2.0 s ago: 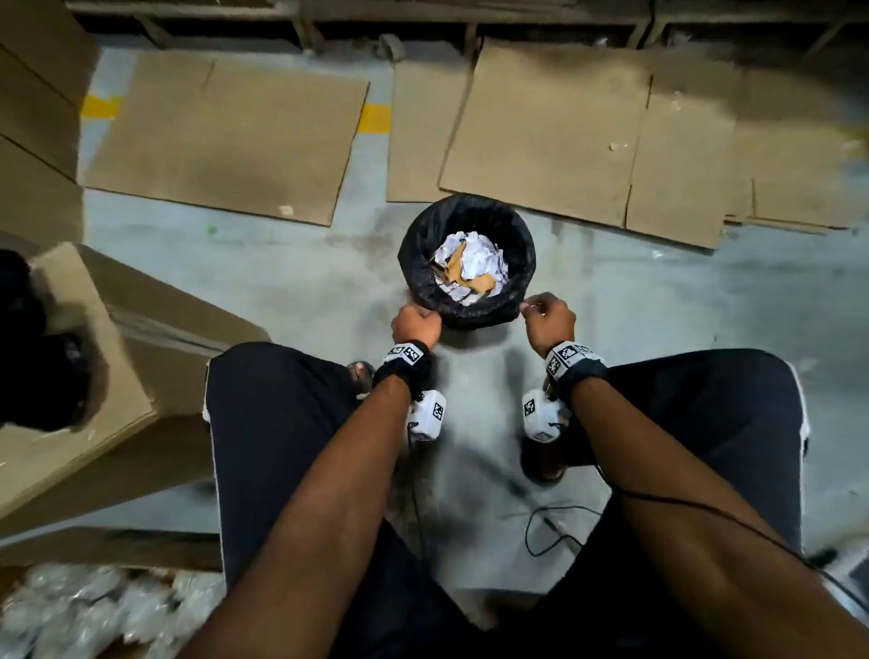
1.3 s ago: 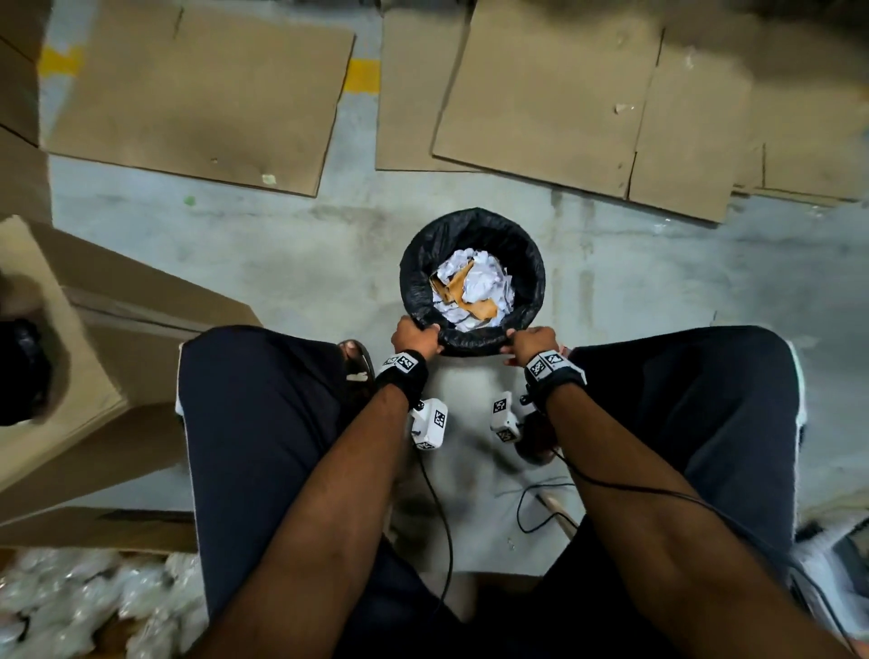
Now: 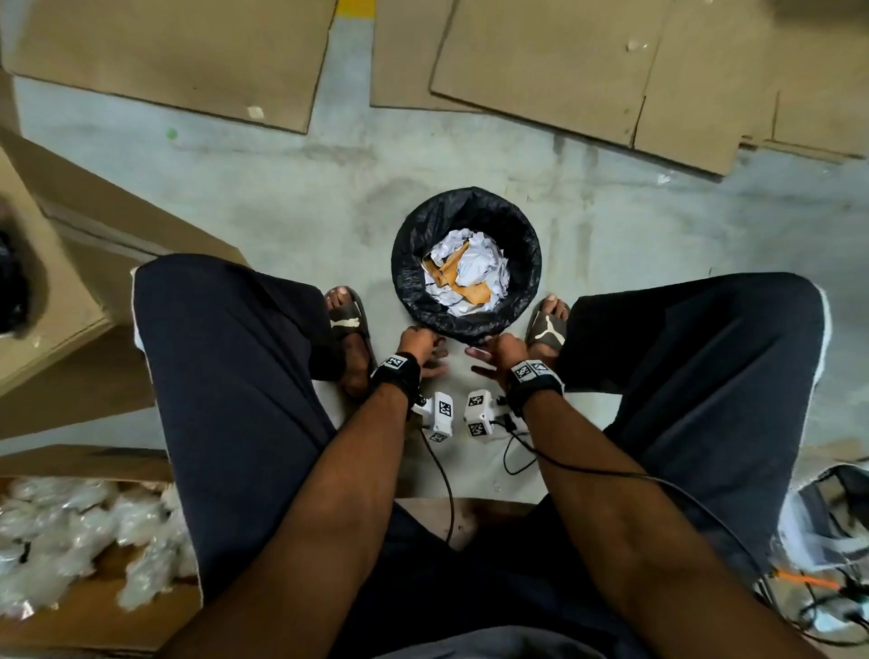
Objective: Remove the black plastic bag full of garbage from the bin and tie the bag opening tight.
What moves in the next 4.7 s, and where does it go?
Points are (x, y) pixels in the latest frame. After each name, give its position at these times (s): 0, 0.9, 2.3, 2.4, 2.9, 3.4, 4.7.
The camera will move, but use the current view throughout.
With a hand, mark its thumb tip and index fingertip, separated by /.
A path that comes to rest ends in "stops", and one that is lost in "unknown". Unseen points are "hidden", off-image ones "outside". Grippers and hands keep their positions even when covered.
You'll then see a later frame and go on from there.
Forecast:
black plastic garbage bag with paper waste: (466, 265) (466, 277) (465, 280) (464, 280) (465, 282) (464, 288) (465, 296)
round blue bin: (466, 268) (466, 281) (466, 283) (465, 283) (465, 285) (464, 293) (465, 301)
left hand: (437, 336)/(442, 336) (433, 330)/(425, 340) (406, 316)/(402, 323) (410, 313)/(409, 322) (404, 322)/(403, 334) (428, 326)/(428, 327) (465, 365)/(472, 362)
right hand: (494, 344)/(476, 340) (468, 344)/(475, 341) (440, 347)/(440, 334) (439, 345)/(441, 332) (438, 334)/(434, 322) (480, 338)/(493, 333) (503, 357)/(499, 358)

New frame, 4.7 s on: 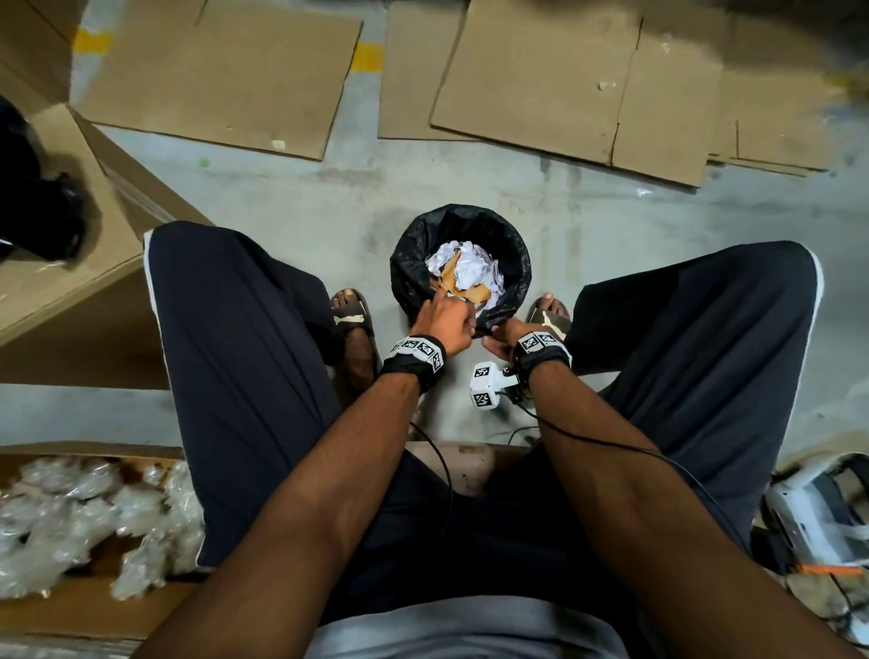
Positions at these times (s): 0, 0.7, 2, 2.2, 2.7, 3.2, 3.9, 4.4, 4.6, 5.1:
left hand: (461, 331)/(468, 329) (487, 336)/(487, 317) (476, 326)/(491, 322) (481, 313)/(491, 311) (509, 278)/(526, 280) (526, 246)/(530, 252) (456, 221)/(467, 217) (467, 223)/(483, 190) (464, 215)/(477, 190) (474, 194)/(480, 196)
right hand: (498, 329)/(494, 330) (514, 319)/(505, 322) (528, 304)/(509, 311) (524, 304)/(518, 309) (524, 297)/(515, 302) (534, 274)/(526, 265) (527, 228)/(524, 248) (505, 221)/(508, 222) (509, 222)/(504, 215) (502, 211)/(502, 195)

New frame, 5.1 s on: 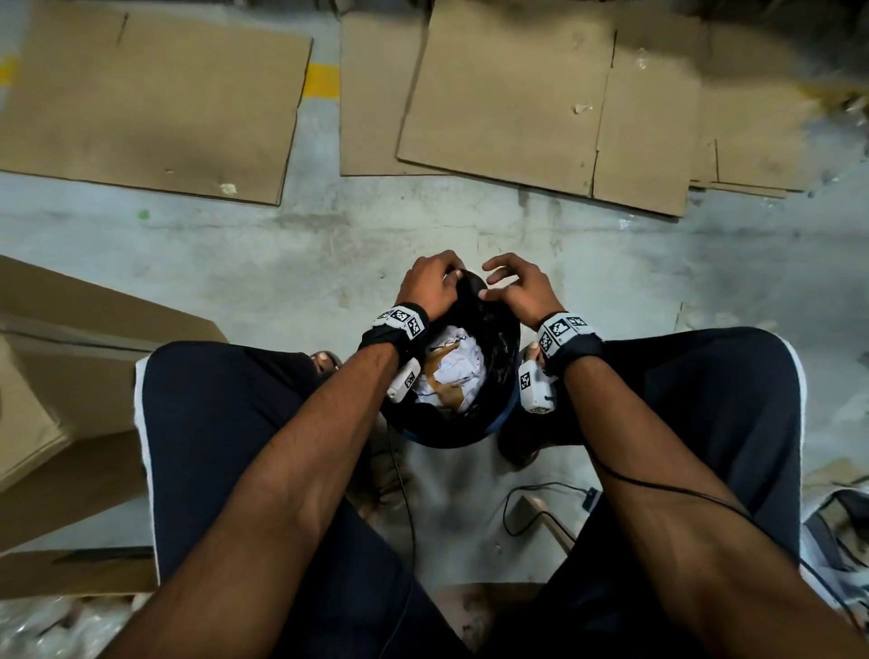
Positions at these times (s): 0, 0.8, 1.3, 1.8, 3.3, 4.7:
black plastic garbage bag with paper waste: (455, 361) (463, 379) (462, 366) (451, 362) (461, 369) (444, 375)
left hand: (455, 275)/(462, 275) (431, 327)/(443, 293) (422, 330)/(416, 301) (404, 337)/(385, 328) (364, 396)/(351, 402) (328, 368)/(336, 339)
right hand: (488, 294)/(487, 276) (536, 323)/(527, 314) (508, 322)/(516, 303) (478, 273)/(471, 270) (564, 390)/(573, 383) (581, 361)/(557, 348)

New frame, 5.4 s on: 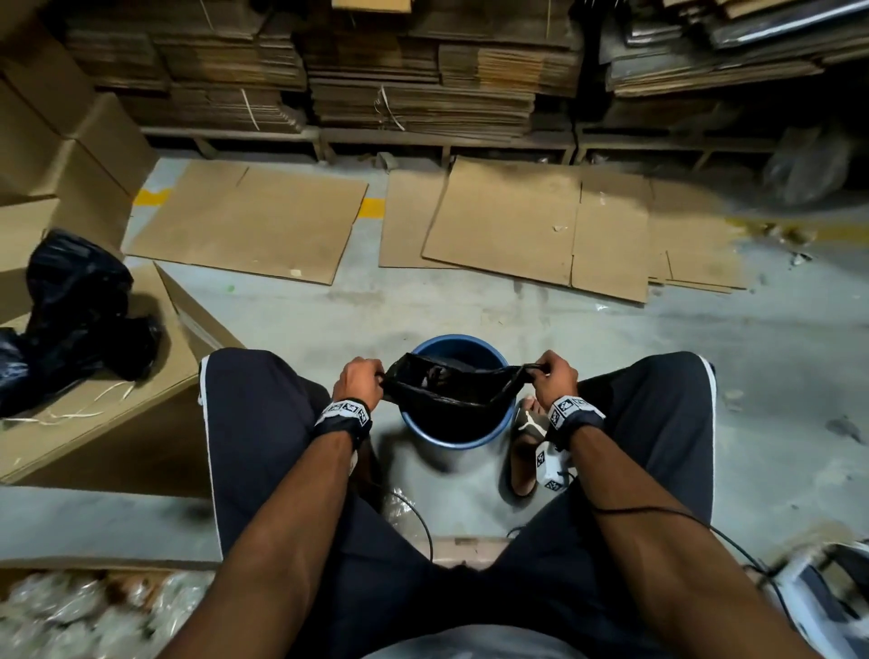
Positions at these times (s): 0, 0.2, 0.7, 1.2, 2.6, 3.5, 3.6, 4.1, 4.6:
left hand: (376, 378)/(383, 377) (364, 373)/(372, 368) (384, 367)/(386, 375) (376, 368)/(394, 358) (386, 364)/(388, 361) (386, 381)/(396, 375) (388, 381)/(401, 377) (401, 385)/(395, 390) (403, 373)/(404, 378)
right hand: (533, 373)/(535, 375) (540, 362)/(542, 369) (540, 363)/(537, 375) (546, 371)/(532, 362) (531, 360)/(525, 357) (520, 377)/(516, 371) (520, 372)/(518, 372) (525, 381)/(527, 388) (515, 377)/(513, 381)

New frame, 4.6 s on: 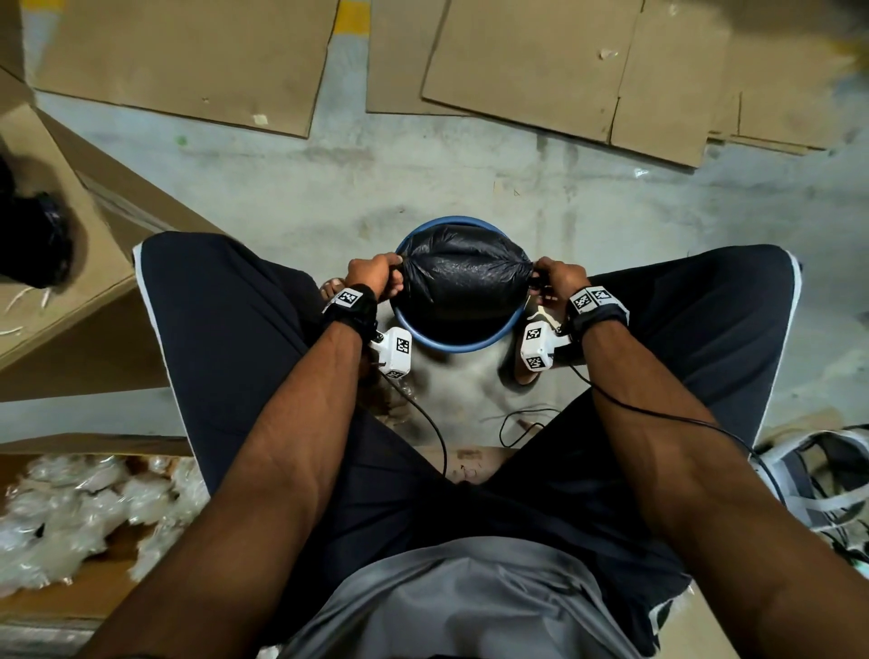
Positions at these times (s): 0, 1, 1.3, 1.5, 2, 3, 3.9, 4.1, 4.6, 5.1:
left hand: (399, 264)/(401, 271) (443, 255)/(440, 250) (458, 260)/(442, 257) (455, 267)/(445, 264) (432, 257)/(451, 235) (470, 255)/(469, 251) (462, 262)/(461, 264) (460, 271)/(458, 266) (458, 279)/(461, 252) (446, 274)/(444, 263)
right hand: (534, 270)/(531, 276) (488, 268)/(494, 256) (481, 258)/(483, 252) (475, 250)/(468, 230) (460, 266)/(453, 263) (470, 255)/(470, 251) (477, 262)/(479, 243) (472, 279)/(482, 245) (488, 285)/(482, 265) (473, 271)/(466, 277)

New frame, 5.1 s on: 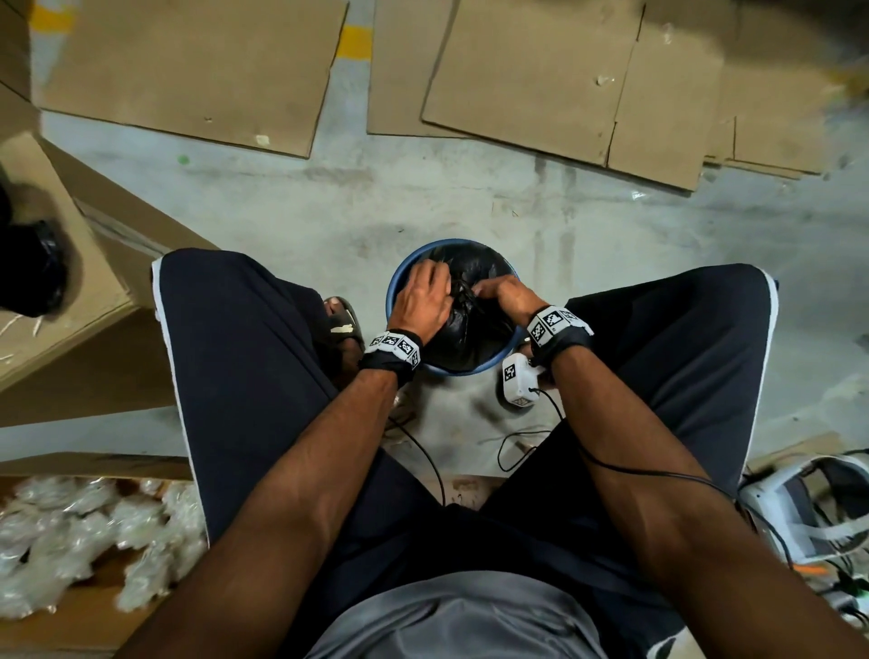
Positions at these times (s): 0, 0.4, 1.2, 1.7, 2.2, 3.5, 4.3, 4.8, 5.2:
black plastic garbage bag with paper waste: (462, 306) (458, 306) (456, 307) (457, 308) (455, 307) (457, 307) (454, 304) (458, 310) (467, 281)
left hand: (444, 299)/(442, 288) (451, 290)/(451, 284) (427, 287)/(432, 288) (440, 292)/(443, 290) (450, 303)/(449, 297) (456, 337)/(434, 284) (439, 309)/(430, 280) (434, 314)/(441, 300) (439, 232)/(446, 212)
right hand: (471, 296)/(464, 302) (469, 295)/(470, 303) (488, 292)/(472, 290) (481, 299)/(471, 295) (472, 307)/(472, 297) (491, 293)/(495, 302) (462, 313)/(466, 288) (491, 297)/(483, 290) (519, 222)/(506, 212)

